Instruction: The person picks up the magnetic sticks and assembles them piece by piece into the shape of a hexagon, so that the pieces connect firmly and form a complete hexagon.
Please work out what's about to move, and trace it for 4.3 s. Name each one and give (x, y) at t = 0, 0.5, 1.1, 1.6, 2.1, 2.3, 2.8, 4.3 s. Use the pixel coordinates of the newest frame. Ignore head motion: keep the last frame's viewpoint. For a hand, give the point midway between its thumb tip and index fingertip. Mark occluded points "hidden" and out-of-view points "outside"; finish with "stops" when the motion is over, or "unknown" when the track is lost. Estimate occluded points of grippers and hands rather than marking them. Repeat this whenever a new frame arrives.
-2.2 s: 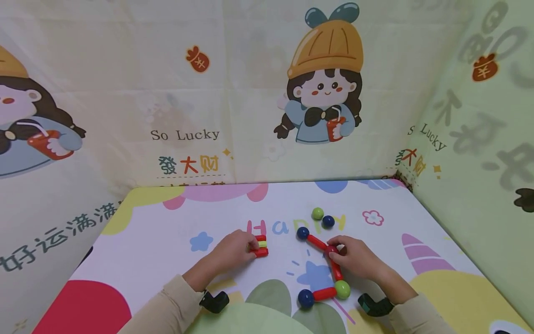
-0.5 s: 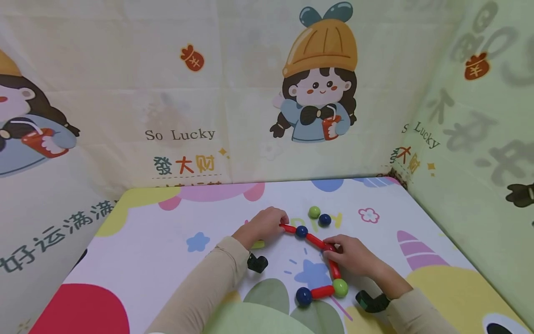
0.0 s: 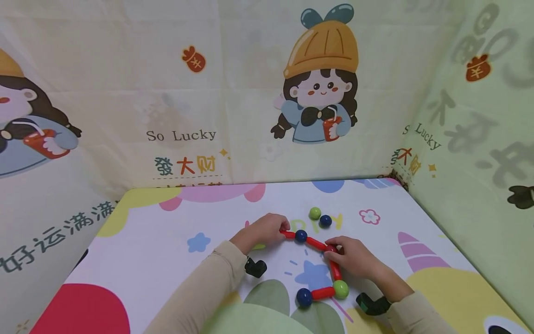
magnetic stick and ball assembly: (325, 264) (327, 265) (334, 268) stops
red magnetic stick: (288, 235) (292, 233) (302, 232) (310, 234) stops
dark blue magnetic ball: (325, 221) (325, 221) (325, 221) (325, 221) (325, 221) (322, 221) (316, 225) (294, 224)
left hand: (286, 236) (290, 235) (292, 229) (310, 218) (329, 224) (327, 221) (320, 224) (298, 228)
right hand: (326, 253) (323, 254) (335, 259) stops

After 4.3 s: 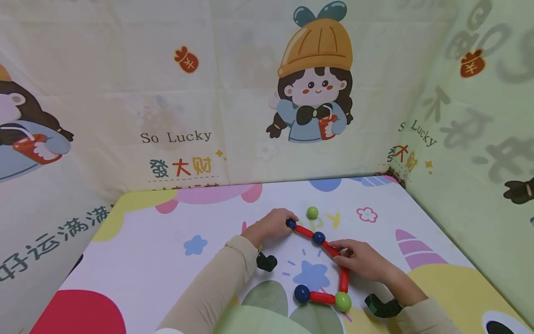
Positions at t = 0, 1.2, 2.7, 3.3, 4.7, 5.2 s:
light green magnetic stick: (251, 246) (251, 246) (251, 246) (251, 246) (276, 227) (286, 228)
left hand: (295, 228) (297, 232) (256, 239) (251, 249) (276, 229) (285, 229)
right hand: (332, 256) (332, 250) (325, 242) (330, 245) stops

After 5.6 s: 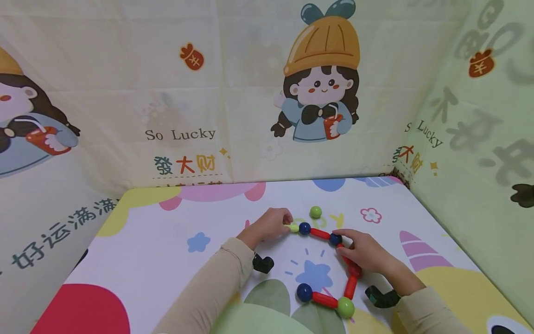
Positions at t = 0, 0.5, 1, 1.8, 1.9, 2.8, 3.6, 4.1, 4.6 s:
light green magnetic ball: (315, 212) (315, 212) (315, 212) (307, 214) (303, 216) (283, 219) (285, 227) stops
left hand: (291, 229) (297, 229) (303, 224) (305, 209) (302, 209) (287, 220) (288, 230) stops

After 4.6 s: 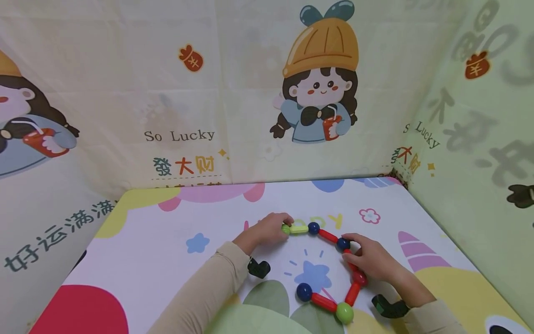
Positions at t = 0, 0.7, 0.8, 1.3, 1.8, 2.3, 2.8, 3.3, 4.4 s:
magnetic stick and ball assembly: (337, 267) (333, 263) (332, 262) (329, 260) (329, 258) stops
red magnetic stick: (329, 237) (325, 230) (325, 229) stops
red magnetic stick: hidden hidden hidden hidden hidden (256, 238) (256, 250) (262, 251) (278, 245)
left hand: (289, 232) (291, 228) (290, 228) (289, 232) (279, 230) (258, 238) (259, 248) (263, 256) (278, 248)
right hand: (343, 251) (339, 246) (339, 245) (338, 240) stops

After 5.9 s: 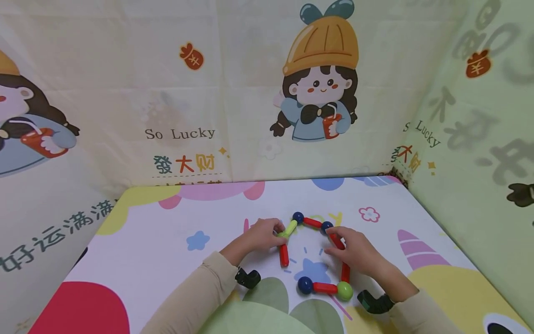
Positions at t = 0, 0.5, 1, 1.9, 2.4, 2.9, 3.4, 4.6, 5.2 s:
magnetic stick and ball assembly: (317, 254) (317, 254) (317, 255) (311, 246) (306, 244) (305, 243) (305, 245) (308, 249) (308, 250)
red magnetic stick: (312, 223) (311, 225) (312, 226) (300, 221) (284, 222) (283, 223) (280, 227) (285, 231) (287, 231)
dark blue magnetic ball: (298, 218) (296, 220) (296, 222) (285, 221) (272, 228) (271, 229) (272, 236) (286, 245) (290, 246)
light green magnetic stick: (290, 227) (290, 231) (291, 233) (285, 233) (277, 241) (277, 243) (279, 251) (292, 263) (294, 264)
light green magnetic ball: (283, 237) (284, 242) (286, 244) (283, 247) (282, 256) (283, 259) (288, 267) (298, 282) (299, 284)
red magnetic stick: (284, 255) (287, 261) (290, 264) (294, 262) (298, 265) (300, 266) (307, 272) (318, 281) (318, 282)
left hand: (286, 240) (287, 245) (289, 247) (285, 251) (281, 260) (268, 231) (271, 239) (289, 249) (295, 248)
right hand: (326, 244) (314, 275) (318, 296) (319, 281) (328, 258) (339, 254) (339, 251) (325, 246) (322, 246)

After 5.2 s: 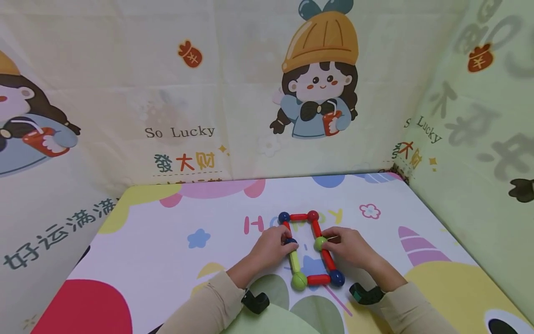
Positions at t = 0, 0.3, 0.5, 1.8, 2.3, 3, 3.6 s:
dark blue magnetic ball: (290, 243) (291, 244) (290, 243) (280, 246) stops
left hand: (295, 245) (297, 246) (297, 246) (282, 247) stops
right hand: (322, 243) (319, 244) (319, 245) (332, 243) (333, 245) (334, 245) (339, 245)

